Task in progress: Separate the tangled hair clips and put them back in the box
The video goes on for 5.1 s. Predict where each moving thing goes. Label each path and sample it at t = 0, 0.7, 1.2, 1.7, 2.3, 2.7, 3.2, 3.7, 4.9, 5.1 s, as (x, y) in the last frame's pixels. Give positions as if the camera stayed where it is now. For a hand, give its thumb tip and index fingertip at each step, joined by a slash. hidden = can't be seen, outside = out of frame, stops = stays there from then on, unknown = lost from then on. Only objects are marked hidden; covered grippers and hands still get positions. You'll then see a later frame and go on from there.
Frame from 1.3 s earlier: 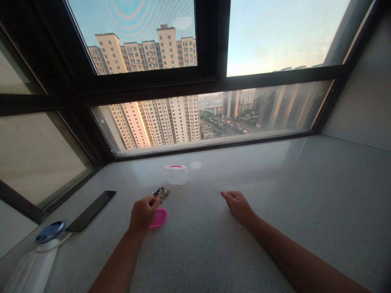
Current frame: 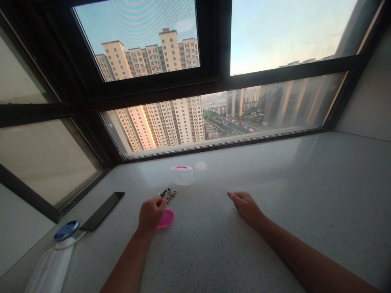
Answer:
left hand: (166, 197)/(161, 210) (166, 197)/(161, 210) (167, 197)/(162, 210) (166, 198)/(161, 210) (167, 197)/(161, 210) (167, 197)/(162, 209) (167, 196)/(162, 209) (167, 196)/(162, 205) (164, 199)/(163, 199) (165, 199)/(164, 202)

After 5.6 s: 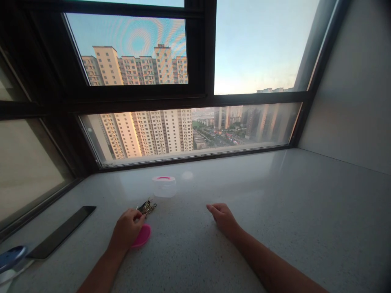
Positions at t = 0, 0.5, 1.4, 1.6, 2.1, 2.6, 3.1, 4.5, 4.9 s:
pink oval tray: (140, 236) (140, 236) (150, 238) (157, 248) (176, 272) (184, 282) (181, 290) (189, 273) (189, 273)
translucent box with pink handle: (164, 186) (164, 186) (164, 186) (164, 186) (164, 186) (164, 186) (164, 186) (190, 196) (189, 198)
bunch of tangled hair clips: (147, 208) (147, 208) (154, 209) (161, 213) (180, 226) (186, 229) (188, 228) (183, 229) (186, 231)
left hand: (144, 214)/(142, 220) (133, 211)/(130, 207) (159, 209)/(161, 202) (165, 214)/(168, 205) (181, 218)/(184, 209) (193, 225)/(196, 217) (196, 229)/(199, 221) (188, 205)/(176, 183) (171, 207)/(170, 195)
right hand: (208, 205)/(217, 215) (208, 206)/(217, 215) (207, 206)/(217, 215) (207, 206)/(217, 215) (208, 207)/(217, 216) (205, 209)/(216, 218) outside/(171, 292) (202, 235)/(191, 228) (193, 237)/(192, 236)

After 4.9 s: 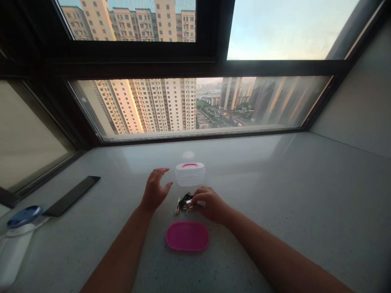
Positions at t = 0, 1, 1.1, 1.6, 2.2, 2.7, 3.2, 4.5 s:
left hand: (172, 182)/(170, 171) (187, 200)/(192, 197) (187, 199)/(191, 196) (183, 195)/(185, 195) (185, 197)/(187, 197) (190, 197)/(189, 198) (183, 190)/(184, 190) (184, 197)/(188, 191)
right hand: (192, 208)/(191, 208) (199, 199)/(194, 194) (201, 199)/(195, 193) (195, 211)/(193, 210) (197, 197)/(197, 197) (196, 197)/(198, 198) (194, 201)/(194, 202) (197, 195)/(200, 194)

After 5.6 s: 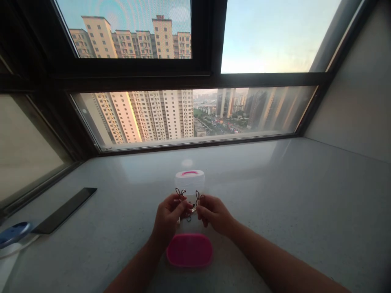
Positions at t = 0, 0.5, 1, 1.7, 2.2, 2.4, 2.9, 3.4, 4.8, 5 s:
right hand: (196, 207)/(199, 211) (197, 205)/(198, 209) (198, 204)/(198, 198) (198, 205)/(198, 195) (199, 204)/(199, 194) (199, 204)/(198, 194) (198, 204)/(198, 194) (198, 203)/(198, 190) (192, 212)/(189, 212) (191, 214)/(191, 218)

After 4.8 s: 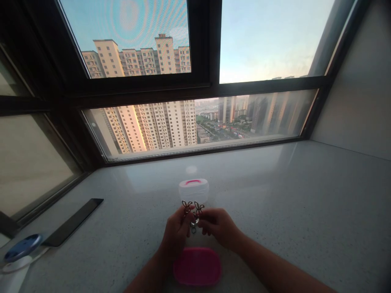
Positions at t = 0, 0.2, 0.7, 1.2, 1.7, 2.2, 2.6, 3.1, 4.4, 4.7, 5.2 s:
right hand: (197, 223)/(194, 224) (196, 225)/(196, 229) (198, 221)/(205, 229) (199, 217)/(203, 225) (200, 216)/(200, 223) (201, 214)/(200, 219) (201, 215)/(200, 221) (199, 219)/(199, 226) (201, 216)/(200, 222) stops

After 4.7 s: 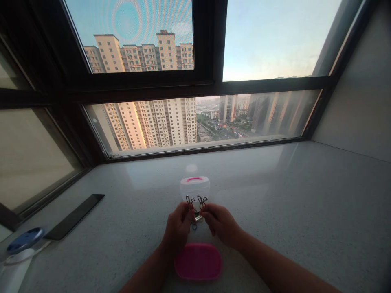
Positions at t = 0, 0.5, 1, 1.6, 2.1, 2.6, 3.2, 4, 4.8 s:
brown wire bow hair clip: (202, 203) (202, 204) (202, 203) (203, 203) (202, 202) (202, 202) (200, 207) (199, 208) (196, 209)
left hand: (194, 210)/(194, 212) (194, 210)/(195, 212) (193, 210)/(193, 211) (193, 209)/(194, 209) (195, 211)/(195, 212) (197, 214)/(198, 218) (199, 215)/(200, 221) (201, 218)/(203, 221) (197, 214)/(196, 225)

